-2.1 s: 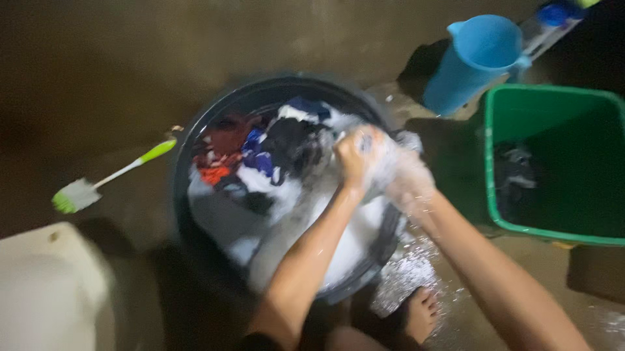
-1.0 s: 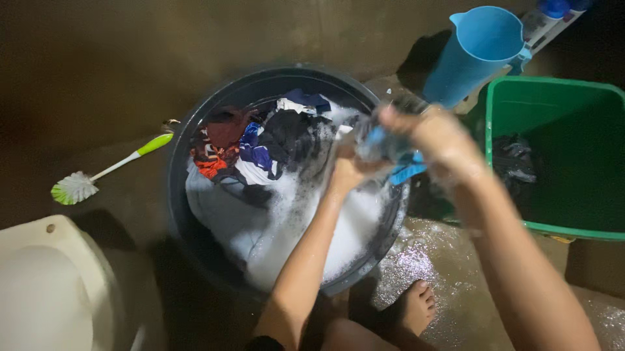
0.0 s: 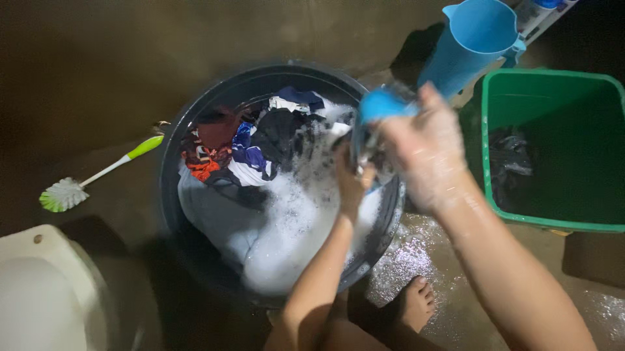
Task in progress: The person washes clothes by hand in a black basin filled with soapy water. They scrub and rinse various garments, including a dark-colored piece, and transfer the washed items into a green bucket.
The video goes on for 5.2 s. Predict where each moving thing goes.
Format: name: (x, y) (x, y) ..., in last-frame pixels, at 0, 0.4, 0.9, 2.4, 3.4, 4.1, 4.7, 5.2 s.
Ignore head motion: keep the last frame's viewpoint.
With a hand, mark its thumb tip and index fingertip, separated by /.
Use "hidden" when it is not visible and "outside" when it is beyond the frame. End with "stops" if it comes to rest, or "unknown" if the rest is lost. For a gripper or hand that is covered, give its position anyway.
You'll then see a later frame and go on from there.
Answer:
black garment with blue trim: (376, 132) (389, 154) (365, 135) (364, 153) (385, 172) (399, 183) (382, 186) (383, 163)
left hand: (370, 158)/(348, 139) (414, 156)/(399, 133) (386, 116)/(374, 105) (324, 178)/(328, 174) (413, 135)/(404, 124) (353, 185)/(361, 175) (375, 140)/(381, 148) (366, 181)/(356, 155)
right hand: (392, 117)/(407, 98) (440, 143)/(410, 134) (365, 168)/(367, 145) (379, 190)/(379, 179) (402, 158)/(395, 154) (476, 139)/(452, 150) (382, 206)/(386, 198) (440, 134)/(420, 137)

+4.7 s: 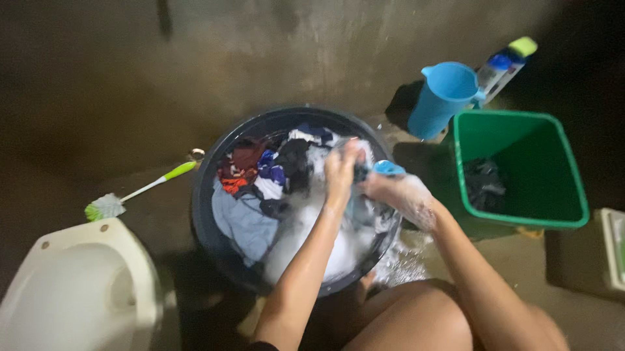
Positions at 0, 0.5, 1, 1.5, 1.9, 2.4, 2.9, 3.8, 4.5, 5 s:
black garment with blue trim: (363, 175) (363, 159) (364, 184) (346, 164) (351, 164) (351, 173) (362, 174) (379, 185) (372, 192) (367, 165)
left hand: (357, 141)/(362, 148) (353, 180)/(344, 161) (374, 166)/(370, 157) (337, 169)/(316, 150) (324, 174)/(327, 161) (348, 151)/(346, 149) (375, 175)/(363, 148) (395, 174)/(390, 164) (334, 201)/(337, 196) (339, 168)/(333, 155)
right hand: (364, 191)/(367, 188) (394, 127)/(384, 132) (388, 159)/(370, 166) (390, 149)/(364, 148) (406, 128)/(384, 129) (364, 161)/(355, 162) (362, 164)/(355, 161) (389, 155)/(382, 154) (375, 206)/(373, 206) (401, 138)/(394, 133)

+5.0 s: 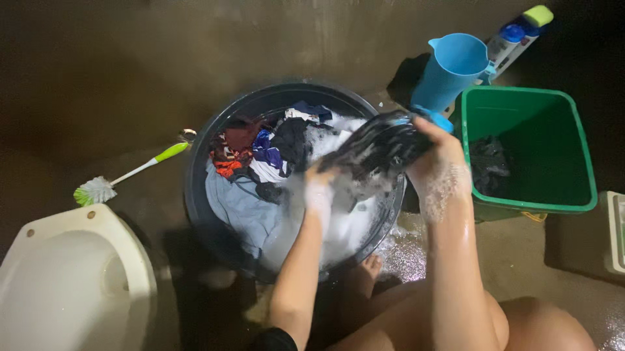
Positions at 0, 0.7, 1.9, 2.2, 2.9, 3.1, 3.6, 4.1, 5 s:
black garment with blue trim: (376, 151) (353, 155) (355, 176) (351, 168) (347, 177) (351, 172) (359, 159) (369, 161) (369, 160)
left hand: (345, 154)/(339, 140) (342, 136)/(324, 123) (365, 165)/(360, 154) (353, 172)/(330, 156) (370, 172)/(356, 163) (335, 166)/(326, 164) (363, 158)/(363, 150) (370, 152)/(370, 142) (294, 154)/(293, 150)
right hand: (414, 121)/(406, 117) (379, 136)/(360, 131) (360, 146)/(357, 150) (367, 142)/(356, 143) (358, 178)/(360, 173) (359, 170)/(364, 159) (370, 153)/(362, 122) (368, 179)/(383, 147) (434, 138)/(428, 142)

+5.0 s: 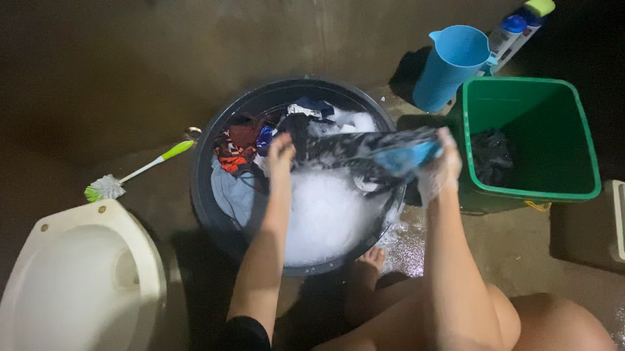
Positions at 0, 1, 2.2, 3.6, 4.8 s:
black garment with blue trim: (369, 156) (373, 161) (374, 156) (357, 170) (370, 158)
left hand: (295, 151)/(294, 146) (380, 154)/(373, 138) (384, 126)/(383, 119) (350, 141)/(328, 121) (353, 169)/(358, 156)
right hand: (434, 132)/(428, 137) (402, 129)/(390, 129) (359, 178)/(368, 161) (387, 132)/(368, 141) (382, 123)/(370, 119)

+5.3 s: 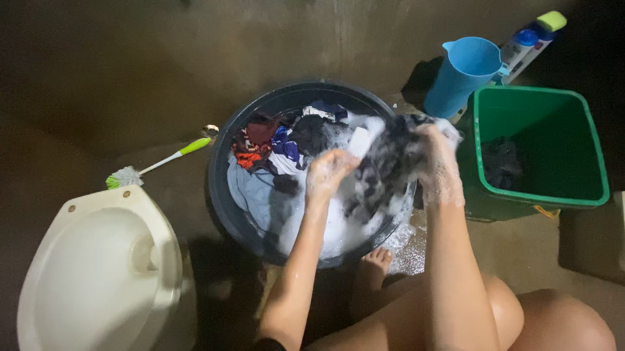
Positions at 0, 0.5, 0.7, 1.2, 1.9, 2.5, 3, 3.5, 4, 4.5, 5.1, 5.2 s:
black garment with blue trim: (389, 164) (381, 159) (381, 175) (372, 184) (363, 189) (378, 157) (375, 167) (380, 138) (361, 184) (368, 158) (361, 165) (357, 165)
left hand: (357, 163)/(354, 157) (393, 158)/(395, 151) (378, 151)/(379, 144) (354, 210)/(354, 211) (353, 212)/(349, 213) (352, 140)/(351, 132) (361, 132)/(359, 126) (338, 175)/(327, 155) (367, 166)/(359, 150) (346, 179)/(351, 173) (365, 149)/(358, 141) (356, 144)/(348, 136)
right hand: (416, 135)/(426, 126) (403, 143)/(406, 136) (408, 145)/(415, 142) (388, 189)/(385, 184) (354, 222)/(352, 224) (425, 129)/(417, 130) (379, 141)/(382, 139) (451, 100)/(415, 100) (371, 161)/(363, 166) (392, 113)/(379, 123) (352, 161)/(359, 158) (356, 155)/(360, 162)

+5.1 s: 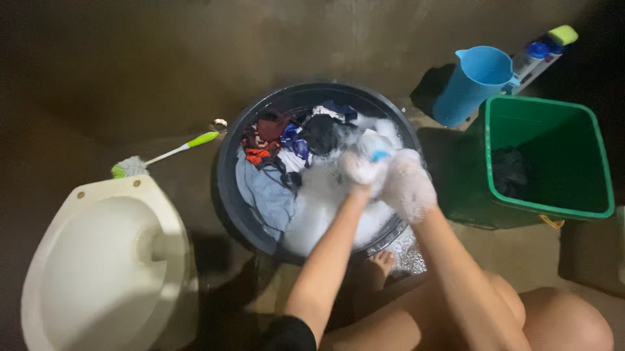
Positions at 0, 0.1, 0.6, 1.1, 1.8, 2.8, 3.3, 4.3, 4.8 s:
black garment with blue trim: (373, 164) (369, 164) (384, 160) (385, 171) (394, 164) (373, 176) (382, 168) (400, 173) (393, 176)
left hand: (376, 148)/(369, 140) (367, 143)/(359, 135) (370, 161)/(361, 142) (423, 145)/(412, 134) (387, 139)/(383, 144) (381, 141)/(369, 144) (356, 157)/(328, 151) (392, 161)/(376, 151) (350, 192)/(360, 186)
right hand: (368, 158)/(374, 157) (371, 153)/(373, 161) (402, 125)/(389, 122) (411, 140)/(397, 144) (386, 175)/(393, 165) (382, 160)/(381, 166) (405, 144)/(397, 147) (411, 153)/(405, 153) (421, 164)/(424, 147)

